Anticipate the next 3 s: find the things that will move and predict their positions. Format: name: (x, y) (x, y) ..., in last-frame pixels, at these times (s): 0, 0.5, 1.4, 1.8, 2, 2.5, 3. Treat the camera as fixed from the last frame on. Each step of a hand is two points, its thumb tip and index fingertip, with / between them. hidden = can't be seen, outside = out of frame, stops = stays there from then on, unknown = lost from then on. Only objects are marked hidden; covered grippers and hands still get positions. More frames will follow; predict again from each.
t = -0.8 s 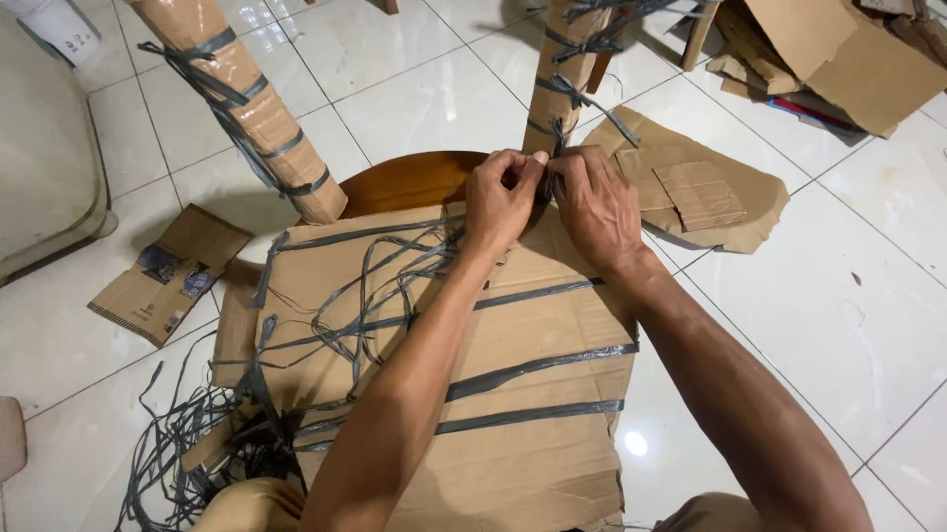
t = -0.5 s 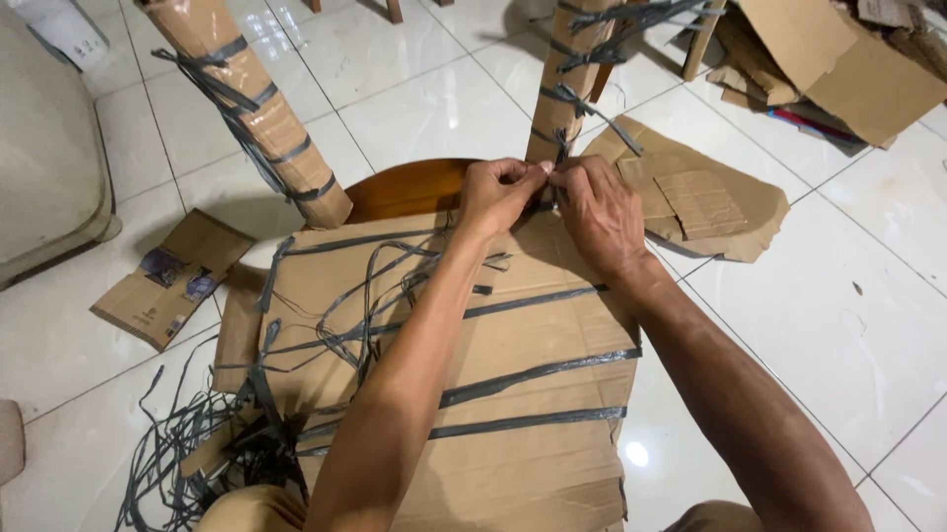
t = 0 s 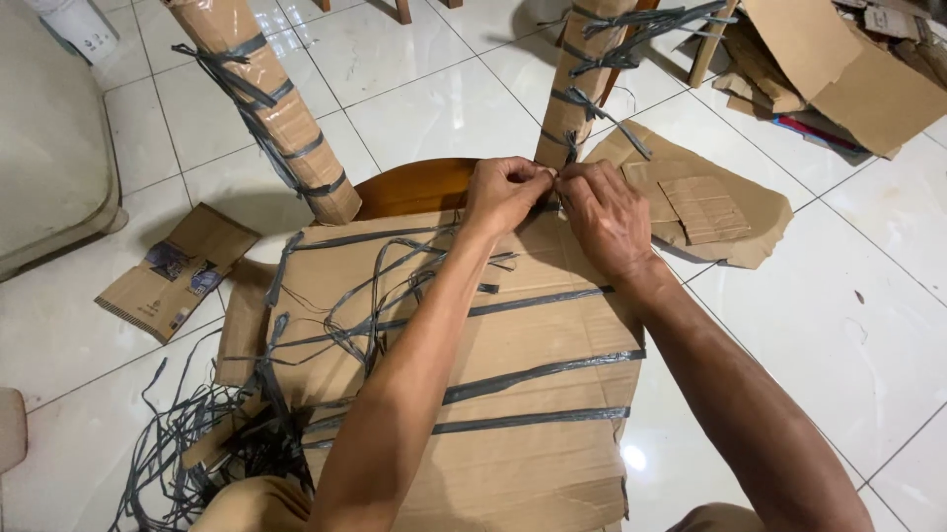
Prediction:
left hand: (550, 177)/(549, 182) (546, 180)/(544, 183) (535, 171)/(538, 171) stops
right hand: (559, 176)/(564, 189) (563, 178)/(564, 188) (571, 199)/(584, 198) (567, 196)/(582, 201) (570, 200)/(580, 209) (569, 199)/(579, 204) (580, 193)/(588, 198)

